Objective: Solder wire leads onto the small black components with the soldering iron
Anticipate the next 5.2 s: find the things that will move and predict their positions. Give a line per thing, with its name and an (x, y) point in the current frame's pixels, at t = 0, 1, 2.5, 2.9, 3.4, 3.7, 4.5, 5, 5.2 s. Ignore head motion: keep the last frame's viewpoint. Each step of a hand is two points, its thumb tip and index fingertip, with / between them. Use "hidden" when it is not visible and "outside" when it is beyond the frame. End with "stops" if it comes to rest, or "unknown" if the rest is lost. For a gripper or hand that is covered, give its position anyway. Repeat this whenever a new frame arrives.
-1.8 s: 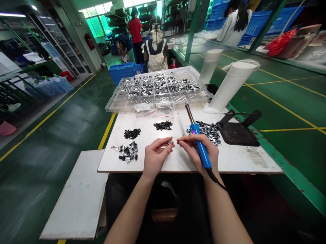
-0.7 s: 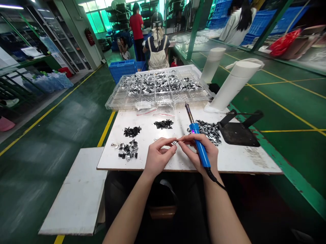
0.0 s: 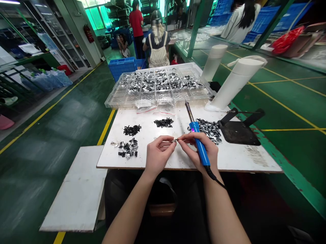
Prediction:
blue soldering iron: (197, 136) (192, 137) (192, 135) (187, 138) (189, 137) (187, 137) (190, 137) stops
left hand: (179, 143)/(175, 140) (175, 142)/(172, 138) (175, 143)/(173, 139) (174, 143)/(169, 133) (173, 143)/(165, 136) (172, 142)/(166, 139) (174, 141)/(172, 139) stops
right hand: (180, 141)/(184, 138) (178, 144)/(180, 142) (176, 144)/(179, 138) (177, 145)/(174, 140) (175, 145)/(176, 139) (174, 145)/(174, 140) (177, 143)/(176, 138) stops

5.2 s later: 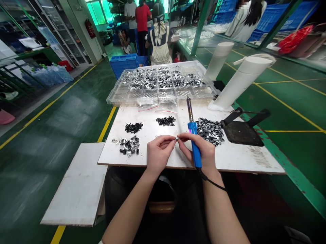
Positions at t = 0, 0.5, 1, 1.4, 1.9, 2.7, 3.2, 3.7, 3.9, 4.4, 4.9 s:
blue soldering iron: (194, 135) (193, 135) (193, 135) (197, 135) (221, 146) (240, 153) (244, 159) (240, 157) stops
left hand: (177, 141)/(176, 139) (178, 142)/(176, 138) (178, 143)/(179, 137) (178, 143)/(178, 136) (178, 142)/(175, 134) (176, 143)/(176, 135) (181, 146)/(180, 137) stops
right hand: (180, 142)/(180, 136) (180, 142)/(179, 136) (180, 141)/(179, 136) (183, 138)/(185, 133) (227, 151)/(219, 129) (270, 149)/(236, 150) (253, 147)/(230, 152) (247, 145)/(226, 151) (246, 144)/(224, 150) (250, 146)/(227, 152) (245, 146)/(225, 152)

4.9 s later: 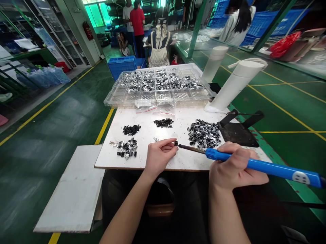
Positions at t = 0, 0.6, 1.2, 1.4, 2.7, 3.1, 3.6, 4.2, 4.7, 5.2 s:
blue soldering iron: (235, 160) (239, 162) (233, 162) (233, 162) (227, 146) (202, 137) stops
small black and silver component: (176, 143) (176, 143) (175, 143) (175, 143) (175, 143) (177, 145) (172, 149) stops
left hand: (178, 148)/(177, 139) (178, 147)/(177, 139) (178, 148)/(177, 139) (178, 148)/(177, 140) (178, 148)/(177, 140) (177, 145)/(179, 142) (169, 151)/(173, 151) (155, 127)/(159, 124) (152, 123)/(157, 120) (165, 123)/(170, 122)
right hand: (240, 148)/(221, 153) (245, 150)/(224, 156) (234, 149)/(218, 154) (235, 150)/(218, 155) (219, 139)/(227, 129) (184, 140)/(185, 135) (184, 138)/(185, 138) stops

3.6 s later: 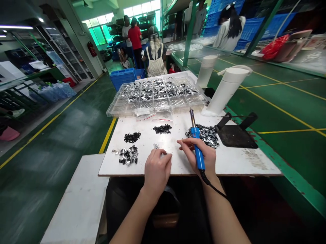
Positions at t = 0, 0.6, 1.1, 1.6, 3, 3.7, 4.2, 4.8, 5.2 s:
blue soldering iron: (197, 141) (198, 141) (197, 142) (198, 142) (204, 138) (197, 140) (194, 140) (198, 139) (198, 139)
small black and silver component: (171, 155) (172, 157) (172, 157) (172, 157) (172, 157) (173, 147) (173, 148) stops
thin black pin: hidden hidden hidden (166, 128) (181, 142) (177, 148) stops
left hand: (168, 157)/(172, 156) (154, 134)/(158, 130) (152, 130)/(156, 126) (163, 130)/(167, 128) (172, 149)/(174, 146) (176, 150)/(173, 145) (177, 151)/(174, 146) (176, 151)/(174, 147) (175, 153)/(173, 149)
right hand: (181, 143)/(182, 143) (181, 143)/(183, 143) (182, 144)/(183, 143) (182, 144)/(183, 144) (183, 144)/(191, 140) (179, 150)/(187, 146) (177, 150)/(185, 145) (179, 149)/(189, 144) (179, 148)/(189, 144)

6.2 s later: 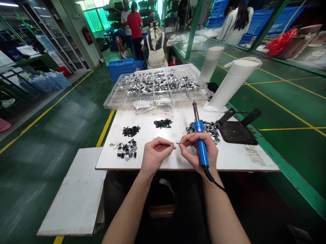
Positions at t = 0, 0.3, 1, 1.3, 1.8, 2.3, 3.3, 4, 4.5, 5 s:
blue soldering iron: (200, 134) (196, 136) (195, 135) (195, 135) (193, 135) (193, 135) (192, 135) (193, 135) (198, 135) (197, 136)
right hand: (180, 145)/(191, 141) (178, 146)/(187, 142) (176, 145)/(186, 142) (175, 145)/(185, 142) (175, 145)/(186, 142) (176, 145)/(183, 142) (174, 147)/(180, 143) (175, 146)/(178, 142) (177, 144)/(184, 141) (177, 146)/(183, 141)

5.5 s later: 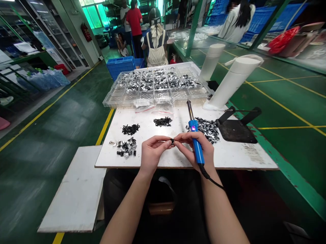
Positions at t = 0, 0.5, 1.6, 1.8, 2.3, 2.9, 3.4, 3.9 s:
blue soldering iron: (195, 134) (195, 133) (214, 135) (249, 143) (257, 172) (240, 163) (238, 163) (236, 163)
left hand: (173, 141)/(170, 138) (177, 145)/(172, 137) (177, 147)/(175, 138) (177, 147)/(176, 139) (179, 148)/(176, 140) stops
right hand: (176, 144)/(182, 139) (176, 142)/(183, 138) (207, 134)/(207, 127) (269, 143)/(261, 127) outside/(250, 164) (241, 147)/(225, 153) (238, 148)/(224, 154) (235, 147)/(221, 154)

